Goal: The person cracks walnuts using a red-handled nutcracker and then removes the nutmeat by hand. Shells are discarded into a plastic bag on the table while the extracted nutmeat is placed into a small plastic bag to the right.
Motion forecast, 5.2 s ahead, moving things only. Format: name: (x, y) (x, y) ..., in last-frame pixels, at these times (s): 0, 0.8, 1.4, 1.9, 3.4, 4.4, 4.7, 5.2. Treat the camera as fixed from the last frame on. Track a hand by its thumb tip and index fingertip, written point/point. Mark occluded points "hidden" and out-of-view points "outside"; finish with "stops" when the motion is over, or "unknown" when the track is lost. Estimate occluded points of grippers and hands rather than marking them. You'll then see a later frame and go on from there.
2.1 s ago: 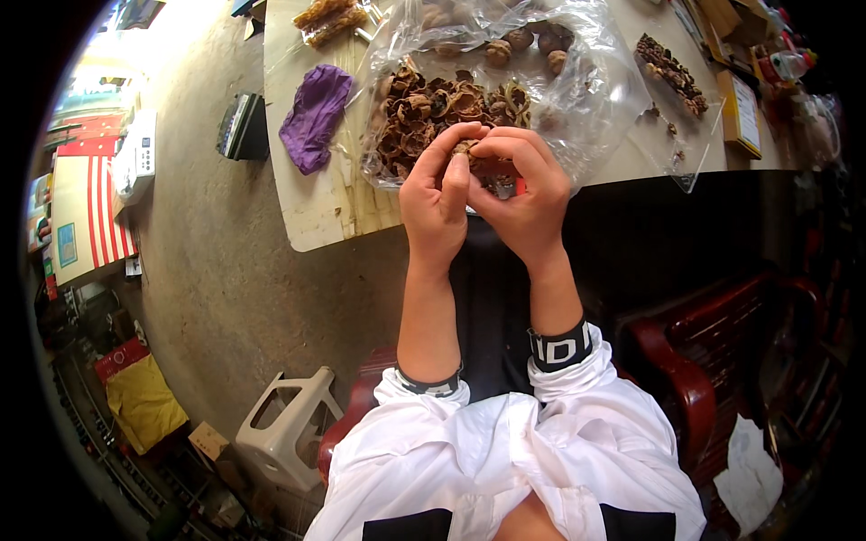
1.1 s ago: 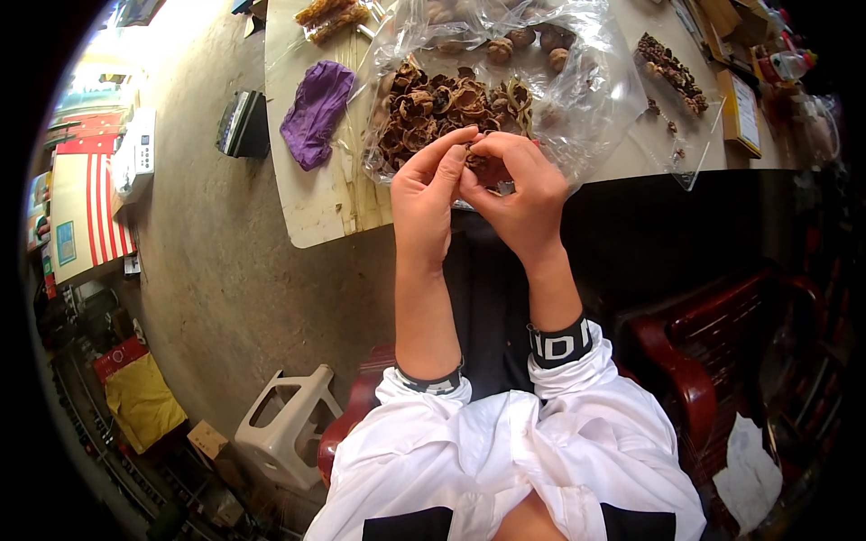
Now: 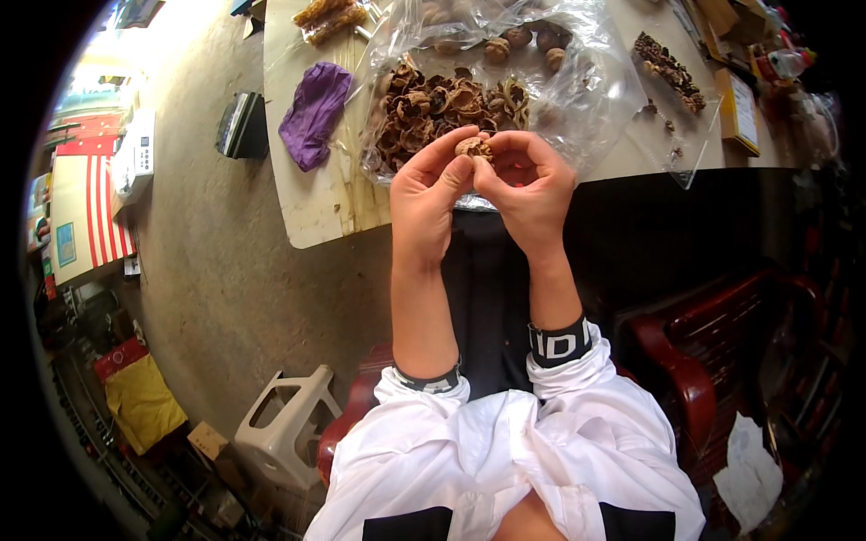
cracked walnut: (474, 149) (467, 143) (455, 146) (471, 148) (484, 156) (478, 163) (476, 161) (453, 153)
left hand: (468, 156)/(471, 129) (476, 152)/(469, 121) (427, 135)/(462, 120) (444, 145)/(487, 127) (492, 165)/(487, 114) (468, 164)/(490, 143) (456, 163)/(486, 143) (413, 151)/(466, 133)
right hand: (475, 160)/(488, 143) (481, 155)/(489, 141) (488, 139)/(460, 166) (501, 140)/(457, 162) (508, 155)/(465, 170) (500, 169)/(476, 173) (496, 173)/(477, 173) (478, 170)/(465, 176)

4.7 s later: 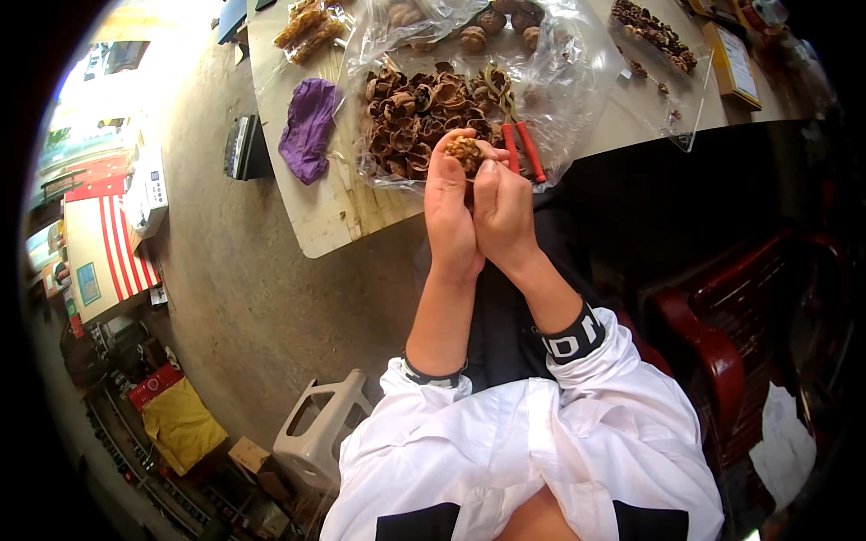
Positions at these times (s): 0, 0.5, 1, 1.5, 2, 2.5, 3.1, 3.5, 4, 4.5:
cracked walnut: (464, 153) (441, 147) (436, 137) (458, 134) (460, 136) (451, 135) (466, 134) (458, 136) (451, 137) (467, 138)
left hand: (442, 157)/(472, 133) (402, 152)/(450, 126) (425, 141)/(436, 110) (449, 146)/(451, 110) (465, 155)/(444, 105) (444, 149)/(439, 108) (456, 155)/(450, 108) (448, 151)/(448, 114) (442, 147)/(437, 121) (449, 149)/(452, 117)
right hand: (485, 162)/(469, 164) (466, 161)/(458, 169) (456, 152)/(463, 131) (472, 148)/(481, 126) (473, 142)/(480, 128) (465, 149)/(464, 132) (480, 140)/(484, 127) (471, 147)/(475, 129) (462, 154)/(464, 134) (480, 144)/(479, 126)

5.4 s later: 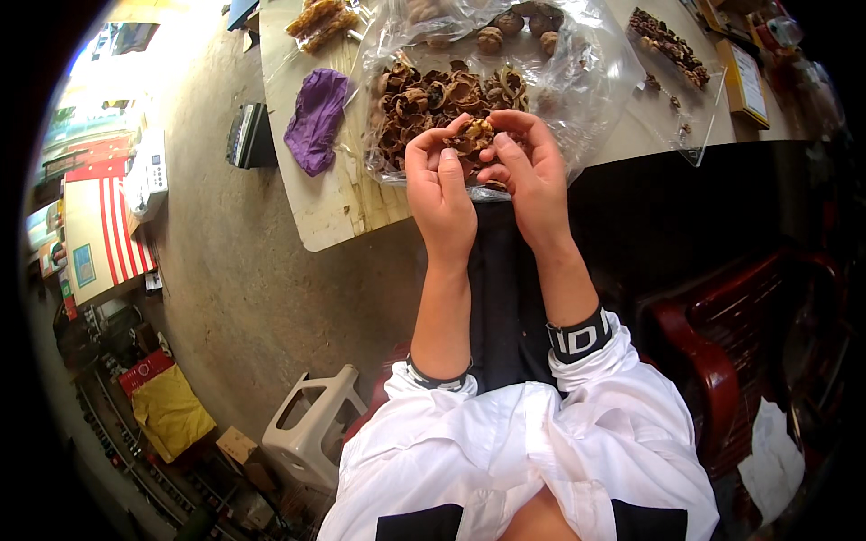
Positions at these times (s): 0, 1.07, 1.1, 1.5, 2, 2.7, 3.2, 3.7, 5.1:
cracked walnut: (475, 135) (478, 143) (477, 143) (468, 148) (478, 155) (470, 141) (457, 143) (463, 144) (471, 140)
left hand: (445, 151)/(447, 130) (457, 144)/(461, 131) (455, 144)/(459, 132) (446, 145)/(450, 134) (485, 158)/(472, 129) (472, 157)/(459, 132) (450, 155)/(454, 127) (468, 154)/(461, 121) (447, 148)/(470, 130)
right hand: (502, 135)/(495, 116) (472, 157)/(486, 132) (471, 159)/(484, 133) (467, 166)/(474, 133) (493, 136)/(496, 140) (484, 142)/(492, 145) (514, 140)/(502, 129) (488, 150)/(490, 143) (495, 150)/(500, 136)

